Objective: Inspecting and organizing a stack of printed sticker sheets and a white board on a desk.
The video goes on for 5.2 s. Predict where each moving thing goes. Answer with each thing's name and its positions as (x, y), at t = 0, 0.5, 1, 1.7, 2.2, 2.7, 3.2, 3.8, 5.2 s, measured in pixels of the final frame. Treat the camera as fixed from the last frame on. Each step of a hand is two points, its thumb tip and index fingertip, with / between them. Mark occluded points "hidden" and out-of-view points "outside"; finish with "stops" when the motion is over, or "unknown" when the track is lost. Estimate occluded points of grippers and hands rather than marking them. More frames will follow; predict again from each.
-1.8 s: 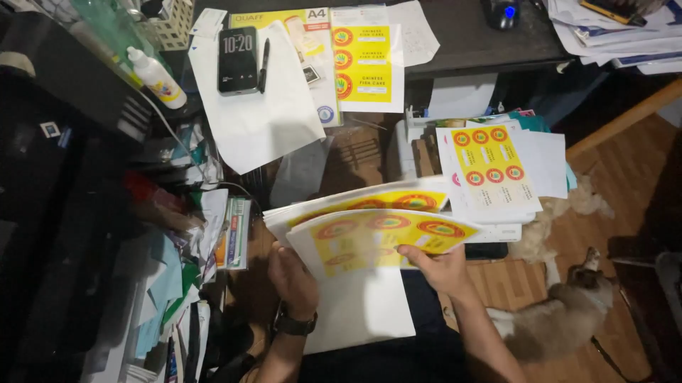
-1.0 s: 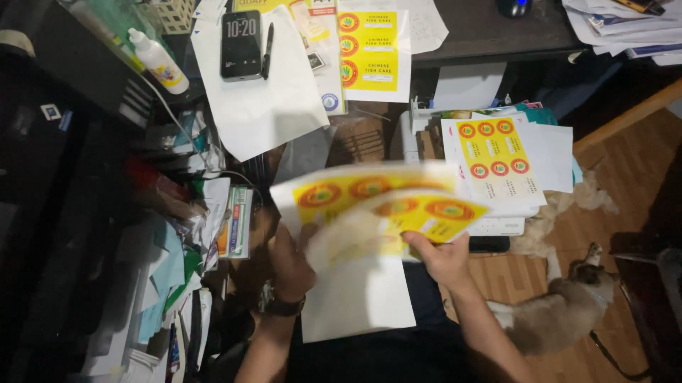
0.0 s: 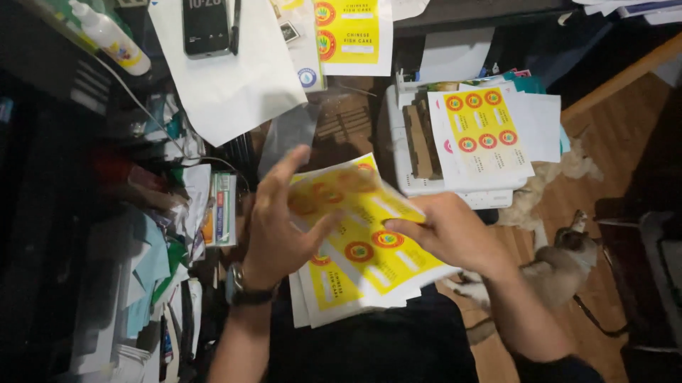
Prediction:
stack of yellow sticker sheets: (373, 229) (368, 231) (352, 219) (401, 265) stops
left hand: (343, 212)/(303, 149) (289, 241)/(281, 235) (310, 238)/(308, 223) (334, 259)/(346, 239) (347, 275)/(348, 244) (352, 272)/(353, 246) stops
right hand: (382, 231)/(402, 233) (434, 242)/(432, 223) (423, 210)/(426, 204) (503, 223)/(514, 193) (507, 224)/(518, 190) (515, 204)/(506, 187) (519, 197)/(505, 183) (482, 217)/(502, 175) (449, 241)/(520, 151)

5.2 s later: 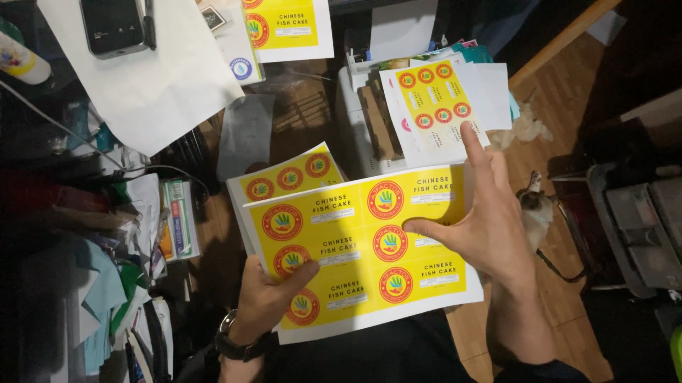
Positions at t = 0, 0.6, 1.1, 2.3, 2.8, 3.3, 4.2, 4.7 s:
stack of yellow sticker sheets: (364, 253) (363, 251) (364, 247) (318, 237) (316, 240) (318, 240) (314, 239) (351, 184)
left hand: (316, 269)/(314, 242) (315, 268)/(315, 240) (306, 260)/(307, 234) (246, 252)/(241, 254) (249, 243)/(236, 235) (249, 244)/(237, 235) (255, 252)/(250, 248) (249, 247)/(246, 236)
right hand: (407, 225)/(467, 125) (416, 223)/(441, 145) (457, 191)/(451, 162) (359, 171)/(356, 160) (347, 188)/(350, 157) (350, 194)/(350, 173) (325, 202)/(319, 180) (356, 180)/(361, 179)

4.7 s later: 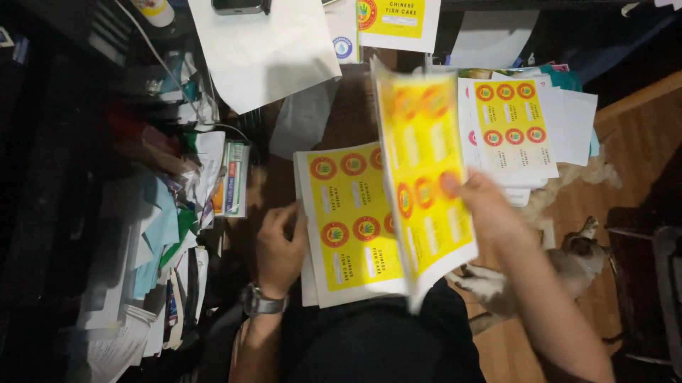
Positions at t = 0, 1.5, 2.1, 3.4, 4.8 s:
stack of yellow sticker sheets: (424, 181) (404, 213) (473, 251) (410, 198) (356, 182)
stack of yellow sticker sheets: (354, 226) (354, 226) (354, 226) (364, 145) hidden
left hand: (307, 218)/(305, 208) (385, 259)/(382, 218) (381, 242)/(354, 198) (354, 234)/(345, 225) (338, 225)/(321, 208)
right hand: (434, 178)/(434, 178) (406, 212)/(407, 201) (439, 211)/(438, 199) (443, 208)/(455, 188) (411, 213)/(423, 201)

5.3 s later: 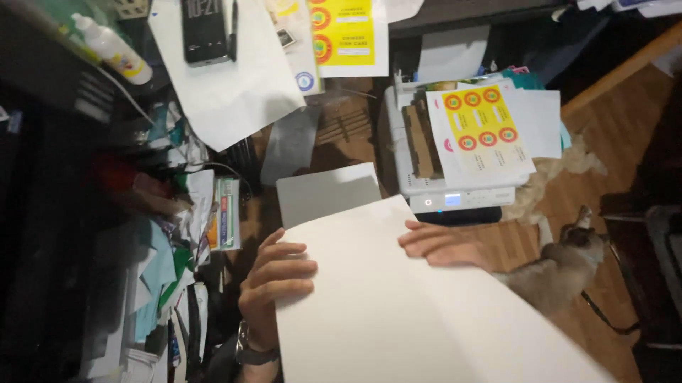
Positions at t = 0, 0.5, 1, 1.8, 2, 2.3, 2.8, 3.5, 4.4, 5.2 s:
stack of yellow sticker sheets: (400, 303) (383, 265) (373, 217) (368, 213) (371, 223) (367, 221) (370, 217) (356, 220) (375, 161) (435, 2)
white board: (328, 194) (328, 194) (328, 194) (328, 194) (328, 194) (328, 194) (328, 194) (328, 194) (328, 194) (340, 229)
left hand: (302, 286)/(311, 287) (309, 259)/(294, 253) (338, 261)/(325, 239) (347, 251)/(332, 238) (346, 255)/(332, 245) (345, 252)/(332, 237) (339, 246)/(327, 236) (331, 249)/(320, 245) (348, 222)/(339, 197) (305, 223)/(289, 212)
right hand: (404, 245)/(404, 231) (416, 268)/(459, 260) (409, 237)/(429, 205) (418, 204)/(441, 154) (419, 204)/(428, 184) (425, 195)/(437, 167) (425, 207)/(497, 165) (383, 231)/(386, 207) (403, 235)/(403, 230) (445, 45)/(450, 39)

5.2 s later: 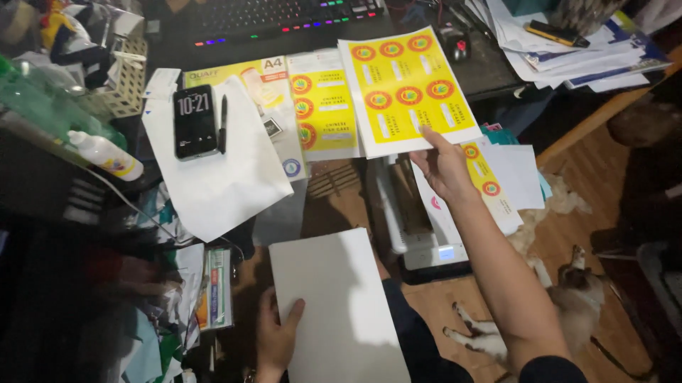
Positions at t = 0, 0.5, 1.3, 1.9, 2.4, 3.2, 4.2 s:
white board: (336, 311) (349, 305) (350, 283) (361, 286) (346, 281) (346, 286) (359, 278)
left hand: (300, 302)/(282, 288) (308, 298)/(302, 284) (304, 280)/(311, 270) (319, 286)/(275, 260) (309, 283)/(295, 275) (325, 289)/(312, 272) (327, 289)/(301, 262)
right hand: (421, 131)/(425, 121) (417, 210)/(414, 199) (379, 299)/(374, 272) (386, 304)/(382, 276) (378, 296)/(372, 270) (383, 291)/(377, 268) (390, 291)/(381, 273)

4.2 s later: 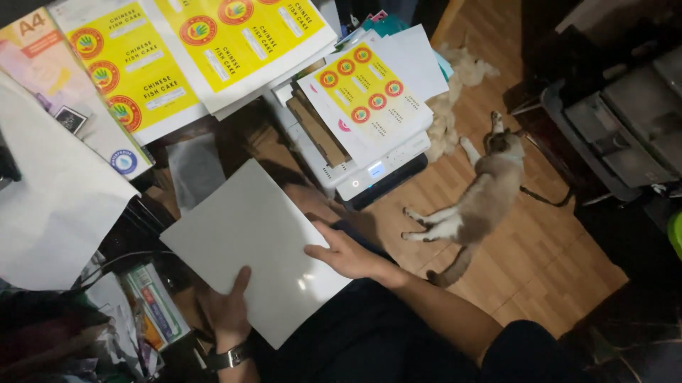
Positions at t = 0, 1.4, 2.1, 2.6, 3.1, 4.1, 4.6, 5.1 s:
left hand: (246, 268)/(209, 253) (240, 267)/(222, 257) (242, 266)/(218, 254) (241, 267)/(223, 255) (242, 267)/(224, 255) (241, 267)/(223, 254) (255, 271)/(232, 254) (210, 269)/(215, 299)

